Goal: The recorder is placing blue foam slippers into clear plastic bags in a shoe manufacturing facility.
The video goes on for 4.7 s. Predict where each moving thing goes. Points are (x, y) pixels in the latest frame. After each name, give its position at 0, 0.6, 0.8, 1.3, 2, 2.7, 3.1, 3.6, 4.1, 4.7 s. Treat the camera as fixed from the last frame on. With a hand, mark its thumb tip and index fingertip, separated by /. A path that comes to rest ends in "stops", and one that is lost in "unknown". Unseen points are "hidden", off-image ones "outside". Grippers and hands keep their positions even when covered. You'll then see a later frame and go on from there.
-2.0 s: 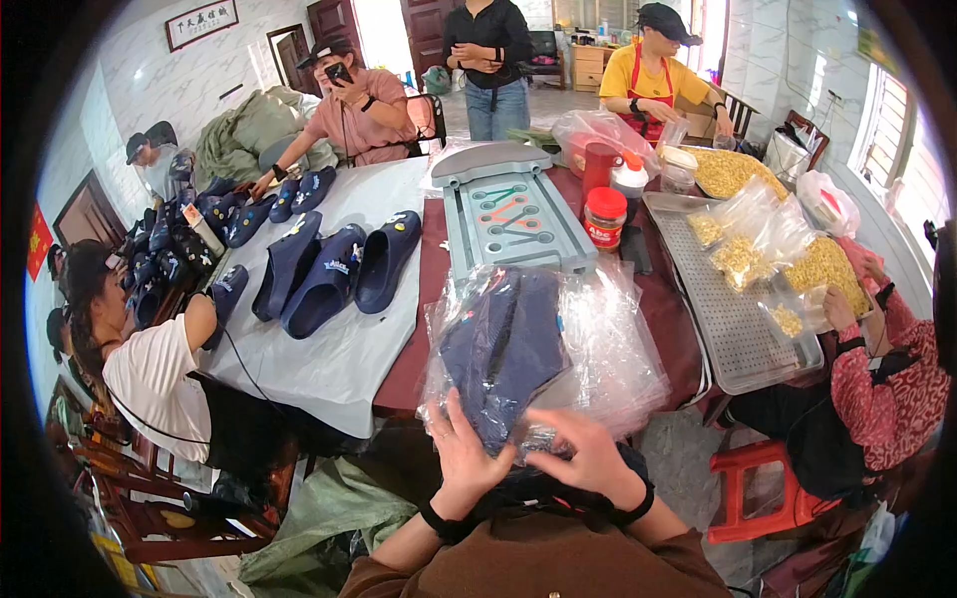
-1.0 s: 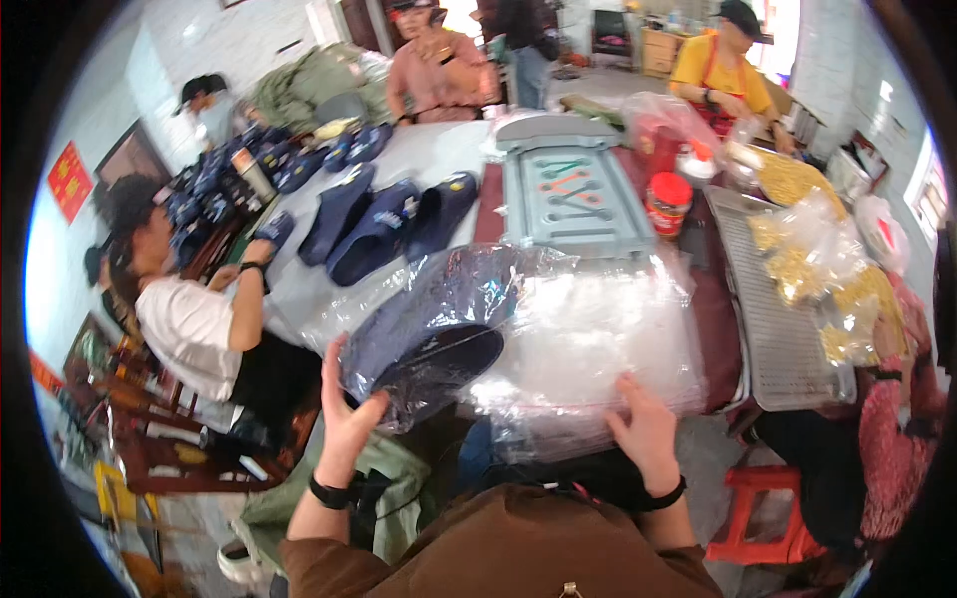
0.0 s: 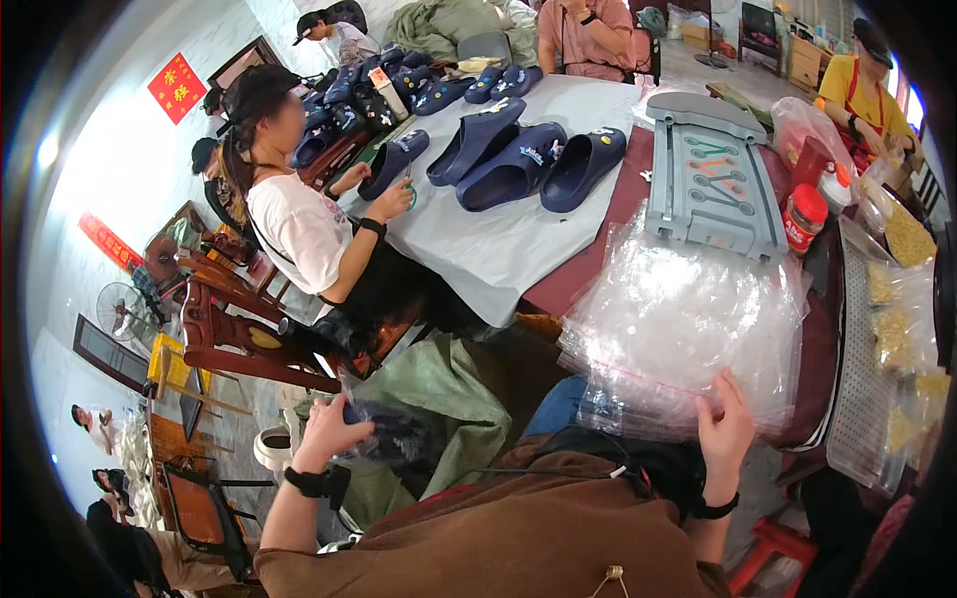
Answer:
blue foam slipper with charms: (511, 166) (511, 166) (511, 166) (511, 166) (511, 166) (528, 173) (540, 206) (563, 177) (554, 169) (651, 157)
blue foam slipper with charms: (583, 167) (583, 167) (583, 167) (583, 167) (583, 167) (606, 168) (614, 182) (616, 186) (614, 175) (728, 217)
left hand: (370, 431)/(345, 397) (422, 464)/(413, 458) (458, 433)/(440, 434) (552, 301)/(550, 276) (578, 208)/(550, 186) (593, 225)/(580, 215) (600, 249)/(577, 216) (602, 207)/(557, 159) (576, 208)/(563, 165) (640, 269)/(639, 214)
right hand: (704, 400)/(721, 377) (695, 397)/(711, 374) (703, 407)/(721, 385) (698, 404)/(716, 384) (698, 406)/(717, 387) (701, 402)/(716, 385) (703, 400)/(717, 384) (700, 402)/(716, 385) (699, 401)/(715, 384) (685, 409)/(713, 384)

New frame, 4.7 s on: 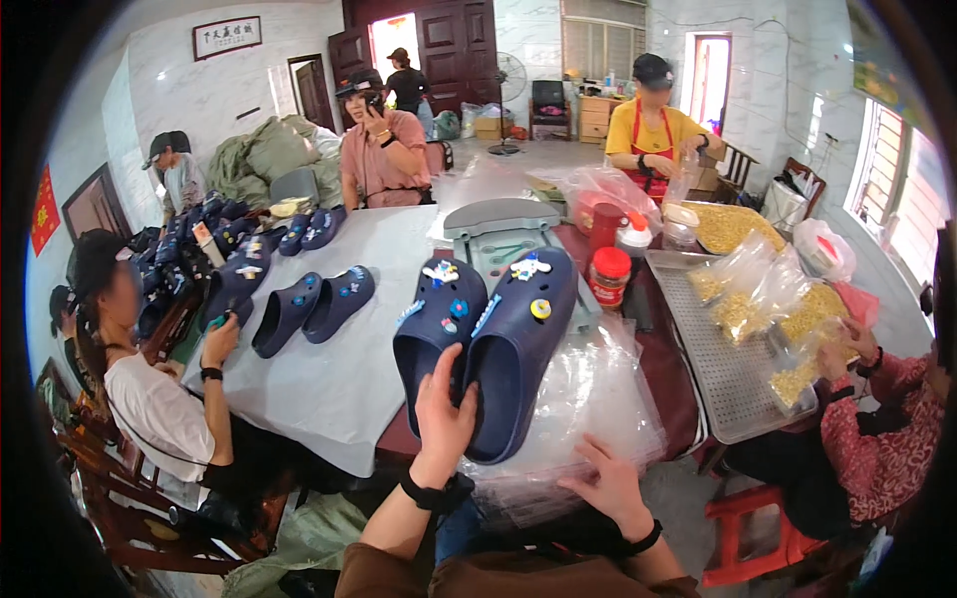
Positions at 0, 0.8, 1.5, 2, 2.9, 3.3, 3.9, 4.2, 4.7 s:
blue foam slipper with charms: (437, 341) (501, 386) (516, 401) (531, 392) (547, 395) (559, 399) (600, 393) (638, 391) (636, 396)
blue foam slipper with charms: (517, 350) (572, 413) (576, 396) (581, 402) (591, 388) (602, 386) (645, 369) (679, 366) (673, 368)
left hand: (471, 391)/(453, 347) (530, 444)/(505, 397) (506, 438)/(515, 422) (537, 437)/(539, 418) (554, 442)/(553, 426) (546, 437)/(533, 418) (534, 457)/(529, 415) (522, 447)/(529, 423) (527, 459)/(534, 443)
right hand: (565, 480)/(580, 450) (585, 461)/(598, 428) (584, 445)/(589, 417) (597, 447)/(606, 419) (557, 467)/(612, 407) (584, 464)/(627, 401) (649, 447)/(673, 404) (675, 448)/(697, 412) (673, 450)/(695, 416)

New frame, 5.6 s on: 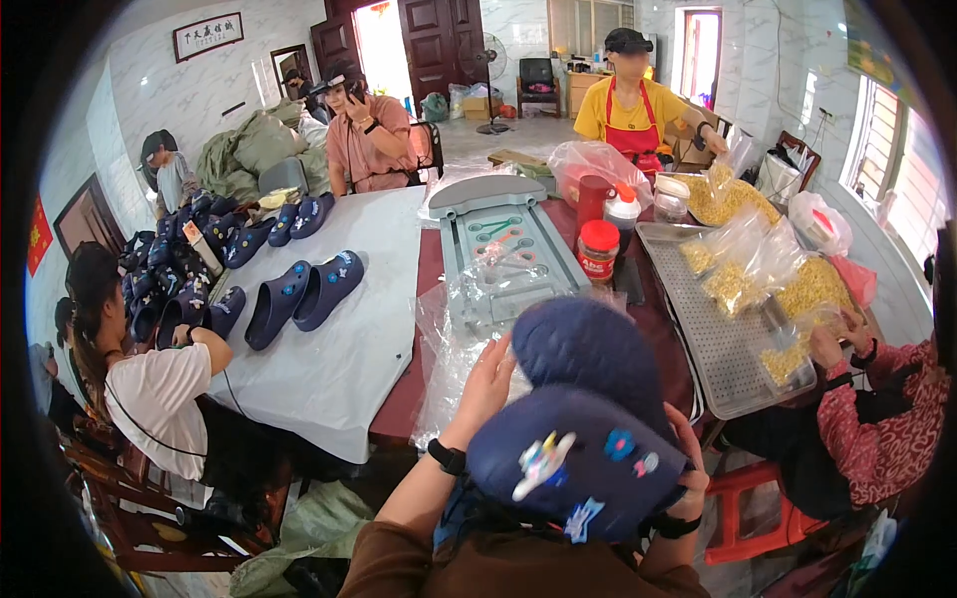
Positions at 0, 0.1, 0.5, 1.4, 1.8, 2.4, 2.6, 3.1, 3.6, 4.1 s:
blue foam slipper with charms: (568, 463) (559, 486) (577, 443) (576, 418) (571, 431) (564, 439) (552, 432) (543, 430) (549, 424) (548, 412)
blue foam slipper with charms: (592, 359) (573, 389) (601, 375) (612, 366) (594, 367) (580, 383) (573, 376) (570, 373) (576, 366) (590, 361)
clear plastic bag: (486, 321) (515, 314) (497, 319) (490, 328) (460, 329) (477, 306) (464, 307) (461, 296) (475, 297) (485, 299)
left hand: (508, 365)/(505, 340) (509, 365)/(505, 338) (486, 377)/(504, 348) (496, 387)/(511, 360) (494, 378)/(504, 357) (502, 386)/(521, 367) (516, 408)/(545, 392) (526, 412)/(540, 387) (514, 401)/(477, 358) (459, 380)/(438, 362)
right hand: (676, 475)/(661, 402) (672, 481)/(654, 410) (665, 473)/(667, 403) (642, 454)/(660, 396) (624, 466)/(650, 403) (609, 479)/(626, 417) (603, 474)/(625, 416) (591, 468)/(620, 416) (592, 464)/(625, 413) (603, 460)/(636, 408)

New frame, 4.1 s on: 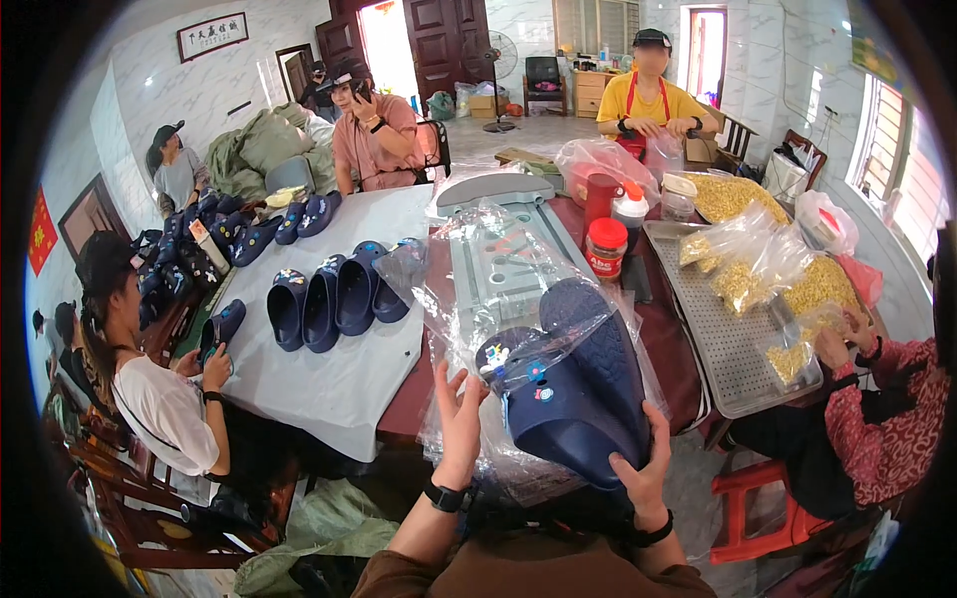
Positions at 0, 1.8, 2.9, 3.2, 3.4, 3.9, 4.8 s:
blue foam slipper with charms: (556, 410) (556, 412) (558, 407) (559, 384) (555, 387) (517, 390) (515, 372)
blue foam slipper with charms: (598, 359) (601, 369) (603, 367) (607, 356) (600, 371) (566, 385) (567, 379)
clear plastic bag: (493, 296) (506, 328) (512, 318) (517, 311) (519, 333) (523, 334) (527, 327)
left hand: (467, 377)/(447, 359) (505, 398)/(500, 387) (500, 418)/(501, 415) (508, 425)/(511, 423) (518, 432)/(522, 427) (499, 409)/(476, 392) (578, 485)/(585, 427)
right hand: (610, 458)/(644, 406) (603, 457)/(634, 410) (610, 451)/(640, 407) (601, 443)/(637, 403) (577, 446)/(619, 402) (551, 478)/(569, 408) (600, 355)/(605, 337)

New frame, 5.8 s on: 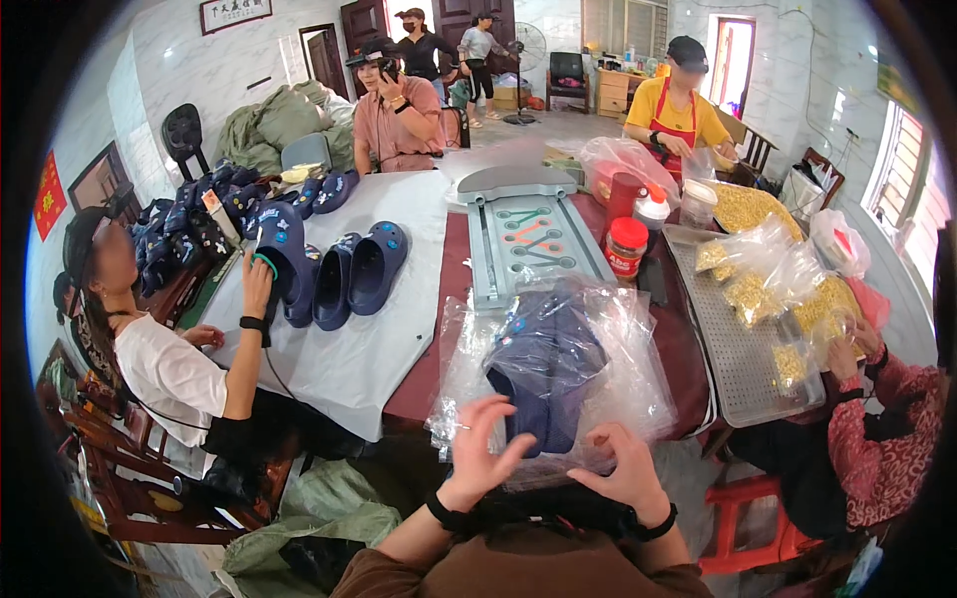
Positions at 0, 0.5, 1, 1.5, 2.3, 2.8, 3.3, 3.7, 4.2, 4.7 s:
blue foam slipper with charms: (520, 377) (527, 376) (537, 358) (522, 370) (524, 366) (524, 366) (524, 366) (515, 368) stops
blue foam slipper with charms: (571, 371) (577, 362) (591, 354) (573, 367) (575, 374) stops
clear plastic bag: (538, 351) (540, 351) (537, 361) (539, 370) (550, 369) (549, 373) (539, 374) (526, 372) stops
left hand: (531, 440)/(511, 406) (492, 390)/(491, 383) (529, 441)/(540, 426) (497, 434)/(491, 430) (481, 433)/(476, 437) (482, 431)/(469, 445) (503, 441)/(497, 438) (487, 431)/(477, 436) (468, 424)/(451, 442) (493, 438)/(463, 414)
right hand: (578, 461)/(586, 440) (543, 465)/(524, 439) (573, 445)/(568, 417) (569, 455)/(567, 442) (624, 423)/(628, 411) (637, 428)/(639, 416) (583, 461)/(609, 402) (564, 463)/(585, 406) (573, 461)/(594, 458) (574, 460)/(596, 415)

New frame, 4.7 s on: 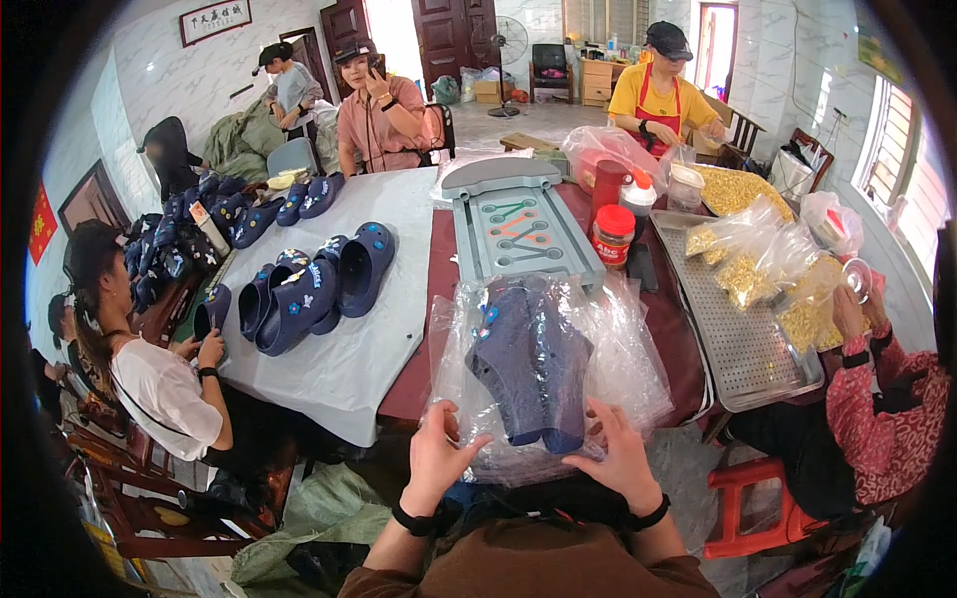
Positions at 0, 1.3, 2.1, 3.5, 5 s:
blue foam slipper with charms: (505, 363) (497, 363) (496, 366) (492, 369) (268, 594)
blue foam slipper with charms: (561, 368) (551, 368) (550, 367) (537, 348) (266, 569)
clear plastic bag: (520, 368) (520, 368) (520, 369) (508, 359) (271, 585)
left hand: (486, 433)/(454, 411) (516, 450)/(489, 453) (524, 450)/(495, 452) (510, 448)/(452, 394) (234, 581)/(221, 553)
right hand: (569, 452)/(588, 405) (559, 459)/(576, 449) (590, 447)/(588, 435) (522, 493)/(508, 446) (583, 430)/(584, 405)

